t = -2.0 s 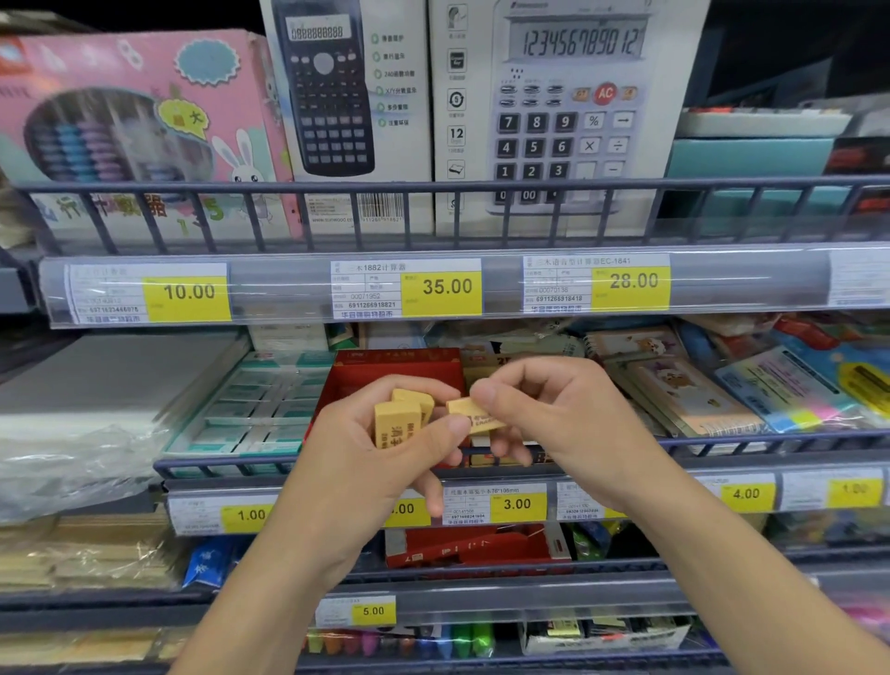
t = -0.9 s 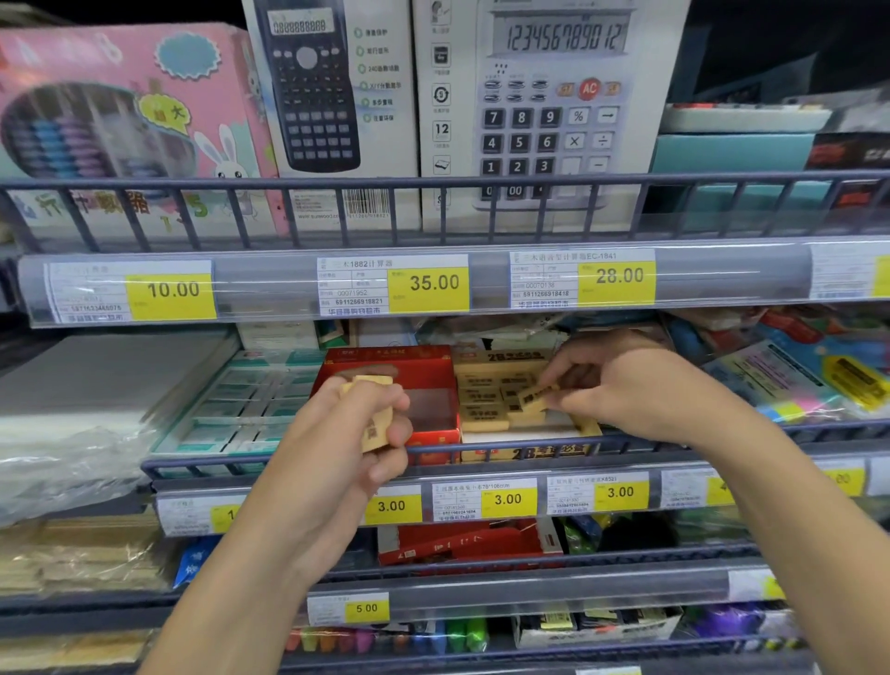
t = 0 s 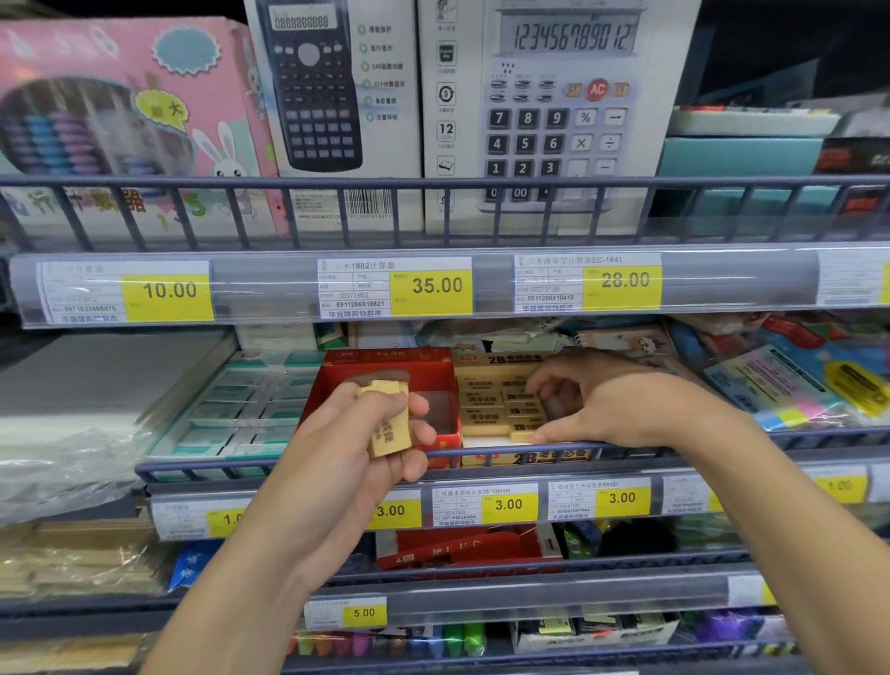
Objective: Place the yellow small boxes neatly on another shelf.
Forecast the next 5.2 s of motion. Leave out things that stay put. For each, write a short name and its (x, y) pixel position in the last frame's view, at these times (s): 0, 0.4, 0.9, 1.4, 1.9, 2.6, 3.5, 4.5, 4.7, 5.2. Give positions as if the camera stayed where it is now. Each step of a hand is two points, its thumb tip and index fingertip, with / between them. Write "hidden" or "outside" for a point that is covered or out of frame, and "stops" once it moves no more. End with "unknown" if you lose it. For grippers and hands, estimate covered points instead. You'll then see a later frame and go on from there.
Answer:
small yellow eraser box: (389, 422) (384, 422) (434, 424) (455, 419) (470, 423) (493, 373) (486, 439) hidden hidden (487, 437)
small yellow eraser box: hidden hidden (405, 418) (411, 448) (402, 427) (380, 423) (383, 419) (444, 411) (452, 395) (506, 364)
left hand: (403, 395)/(411, 391) (398, 398)/(406, 387) (449, 407)/(456, 392) (421, 399)/(454, 406) (463, 421)/(455, 411) (415, 395)/(424, 397) (392, 411)/(403, 401) (439, 419)/(427, 399) (447, 410)/(426, 380) (463, 436)/(436, 432)
right hand: (528, 438)/(524, 389) (522, 439)/(518, 376) (476, 428)/(452, 372) (462, 425)/(467, 387) (474, 393)/(462, 365) (518, 385)/(501, 361) (508, 435)/(492, 431) (470, 418)/(465, 367) (459, 431)/(447, 375) (509, 370)/(500, 347)

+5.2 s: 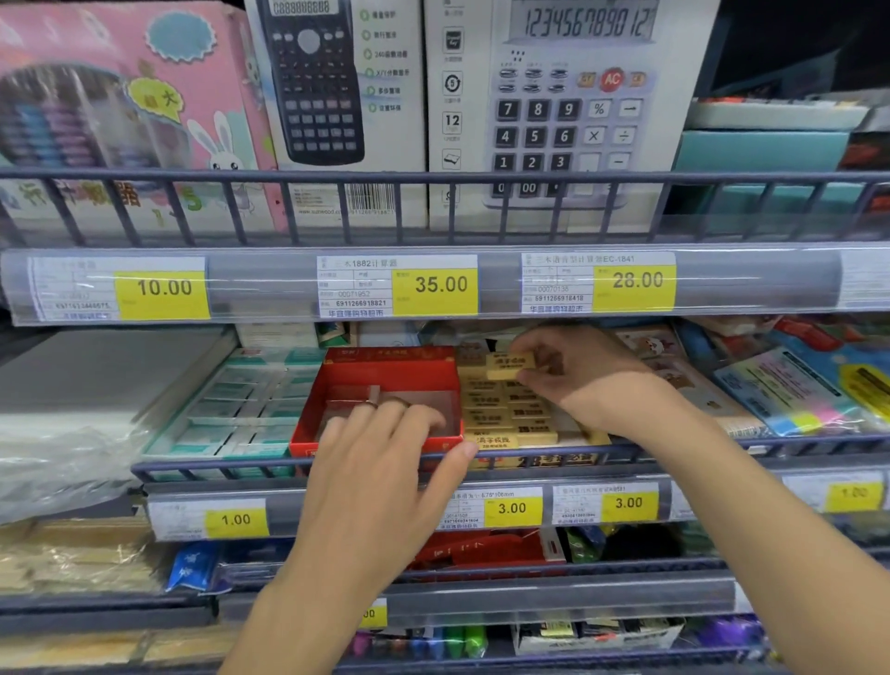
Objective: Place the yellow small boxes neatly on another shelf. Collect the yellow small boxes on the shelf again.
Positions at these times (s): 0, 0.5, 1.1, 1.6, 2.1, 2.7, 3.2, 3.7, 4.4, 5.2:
small yellow eraser box: (510, 365) (479, 383) hidden hidden hidden hidden hidden hidden hidden hidden
left hand: (466, 439)/(438, 434) (463, 439)/(436, 450) (363, 507)/(376, 497) outside outside outside outside outside outside outside
right hand: (514, 370)/(505, 347) (481, 379)/(473, 362) (523, 509)/(508, 481) outside outside outside outside outside outside outside

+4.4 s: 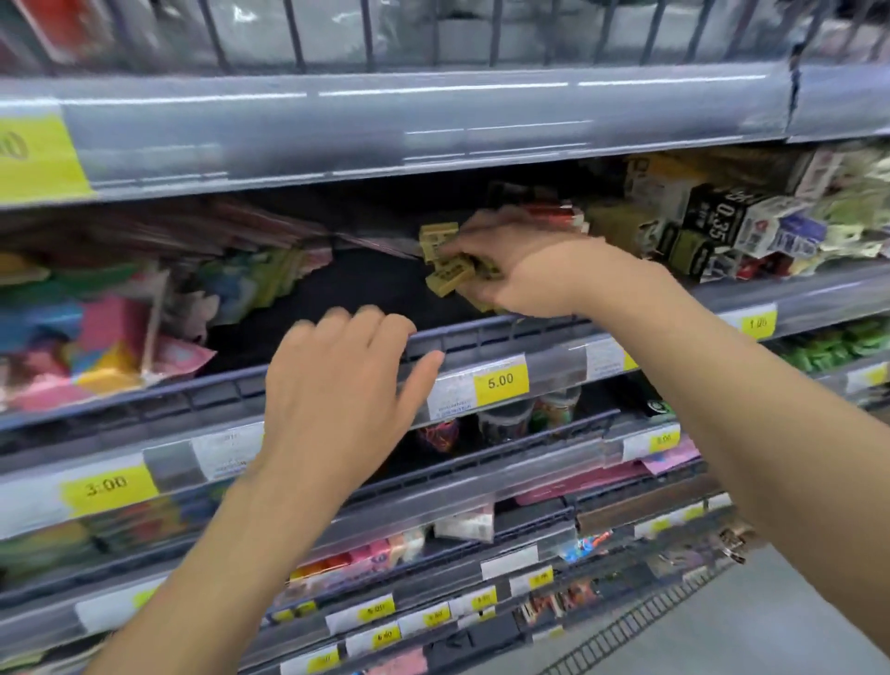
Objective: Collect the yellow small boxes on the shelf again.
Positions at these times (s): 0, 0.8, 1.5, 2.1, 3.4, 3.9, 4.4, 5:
bunch of small yellow eraser boxes: (448, 259) (394, 277) (347, 281) (355, 282) (357, 288) (344, 287) (337, 277) (338, 285)
left hand: (431, 357)/(393, 349) (406, 255)/(409, 265) (357, 285)/(365, 260) (365, 273)/(372, 250) (368, 287)/(376, 274) (357, 283)/(357, 266) (398, 293)/(351, 242) (392, 291)/(356, 273)
right hand: (458, 287)/(434, 251) (404, 285)/(384, 249) (436, 276)/(424, 270) (378, 252)/(377, 244) (431, 281)/(395, 238) (403, 282)/(388, 262) (320, 278)/(339, 267) (419, 301)/(398, 279)

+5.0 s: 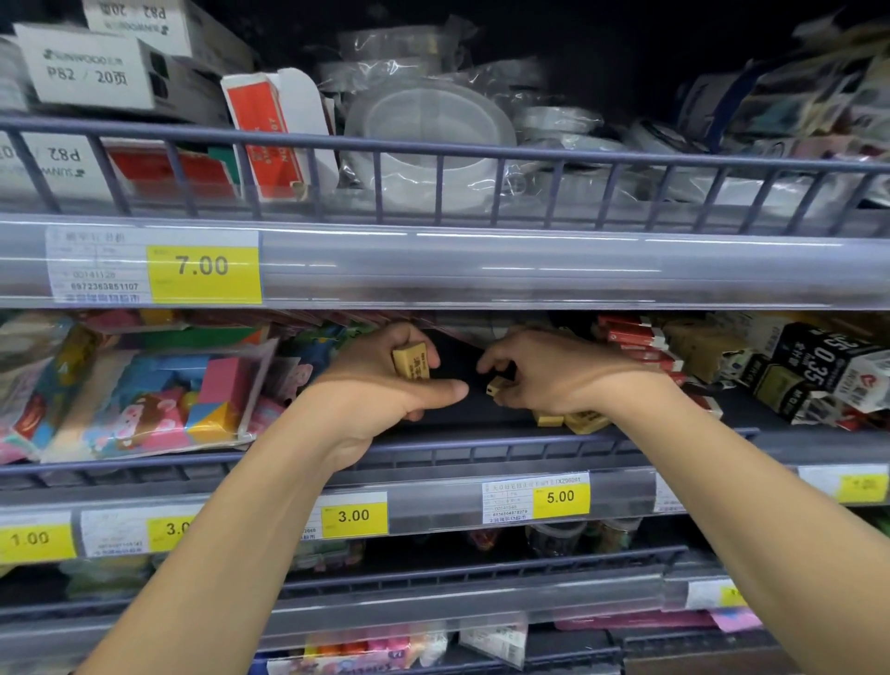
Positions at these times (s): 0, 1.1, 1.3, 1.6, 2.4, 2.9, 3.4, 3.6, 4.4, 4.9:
bunch of small yellow eraser boxes: (412, 362) (427, 369) (427, 363) (444, 356) stops
small yellow eraser box: hidden hidden hidden hidden hidden hidden hidden hidden (545, 376) (489, 351)
left hand: (468, 389)/(437, 366) (461, 392)/(465, 357) (464, 379)/(463, 340) (487, 381)/(483, 351) (485, 385)/(489, 351) (503, 382)/(485, 345) (494, 386)/(495, 338) (494, 385)/(494, 339) (492, 384)/(490, 339) (502, 377)/(486, 332)
right hand: (488, 396)/(471, 370) (534, 420)/(508, 384) (491, 384)/(473, 335) (461, 395)/(454, 340) (584, 429)/(542, 415) (485, 348)/(483, 332) (528, 352)/(522, 338) (545, 384)/(525, 365) (548, 381)/(526, 375) (489, 340)/(487, 336)

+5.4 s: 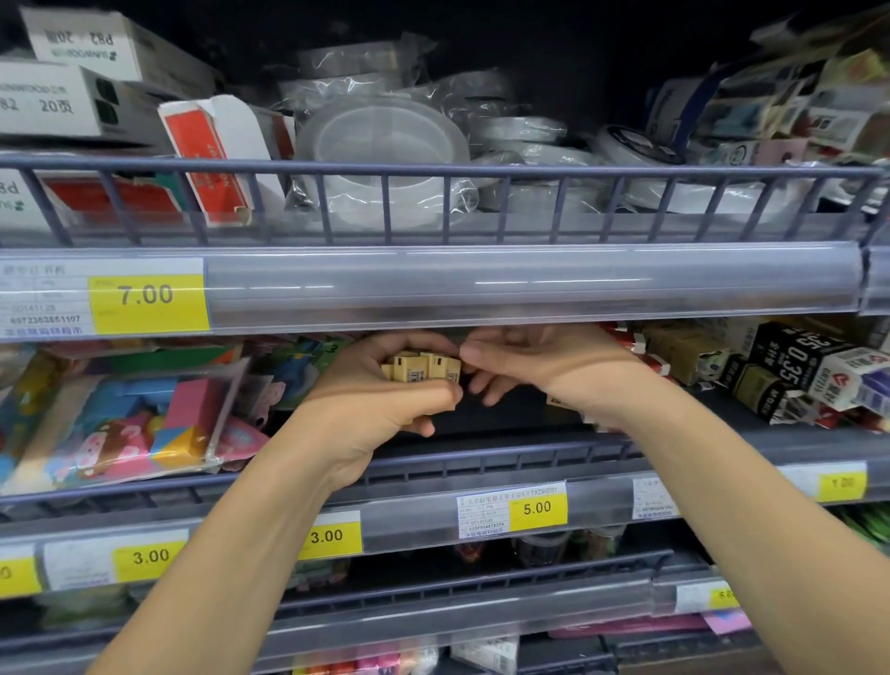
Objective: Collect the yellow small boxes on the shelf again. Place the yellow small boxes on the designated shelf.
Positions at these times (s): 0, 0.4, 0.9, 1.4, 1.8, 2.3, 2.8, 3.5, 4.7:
bunch of small yellow eraser boxes: (421, 372) (420, 370) (411, 364) (394, 562) outside outside outside hidden outside
small yellow eraser box: hidden (559, 392) (514, 356) (544, 575) outside outside outside outside outside
small yellow eraser box: (449, 369) (445, 365) (438, 355) (434, 554) hidden hidden hidden hidden outside
left hand: (466, 393)/(459, 349) (460, 387)/(457, 347) (457, 379)/(446, 338) (440, 600)/(446, 520) outside outside outside unknown
right hand: (459, 347)/(457, 347) (556, 395)/(543, 377) (513, 347)/(507, 351) (550, 563)/(530, 539) outside outside outside outside outside

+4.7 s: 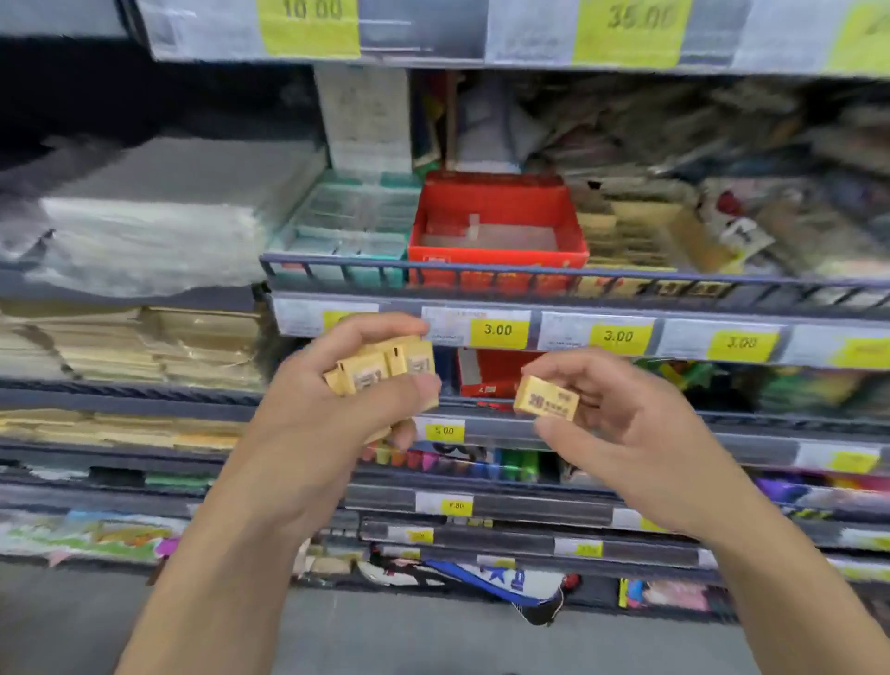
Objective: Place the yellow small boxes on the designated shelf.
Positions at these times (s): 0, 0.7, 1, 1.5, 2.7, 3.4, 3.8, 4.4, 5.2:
bunch of small yellow eraser boxes: (381, 373) (548, 189) (544, 172) (563, 174) (555, 171) (545, 167) (542, 173) (564, 208) (512, 200)
small yellow eraser box: (547, 399) (678, 205) (641, 213) hidden hidden (639, 223) (639, 223) hidden hidden
small yellow eraser box: (416, 358) (587, 176) (582, 160) (604, 164) (676, 188) (687, 218) (670, 232) hidden hidden
small yellow eraser box: hidden hidden hidden hidden (583, 152) (571, 149) (568, 156) (601, 209) (640, 202)
left hand: (430, 388)/(422, 329) (611, 205)/(596, 155) (605, 181)/(581, 151) (626, 194)/(617, 151) (630, 163)/(608, 146) (613, 163)/(595, 142) (607, 171)/(591, 152) (626, 207)/(594, 191) (575, 206)/(548, 177)
right hand: (538, 426)/(528, 383) (679, 205)/(666, 185) (642, 206)/(629, 201) (634, 206)/(621, 139) (701, 175)/(674, 158) (673, 228)/(678, 219) (675, 235)/(672, 227) (638, 225)/(612, 160) (641, 198)/(642, 181)

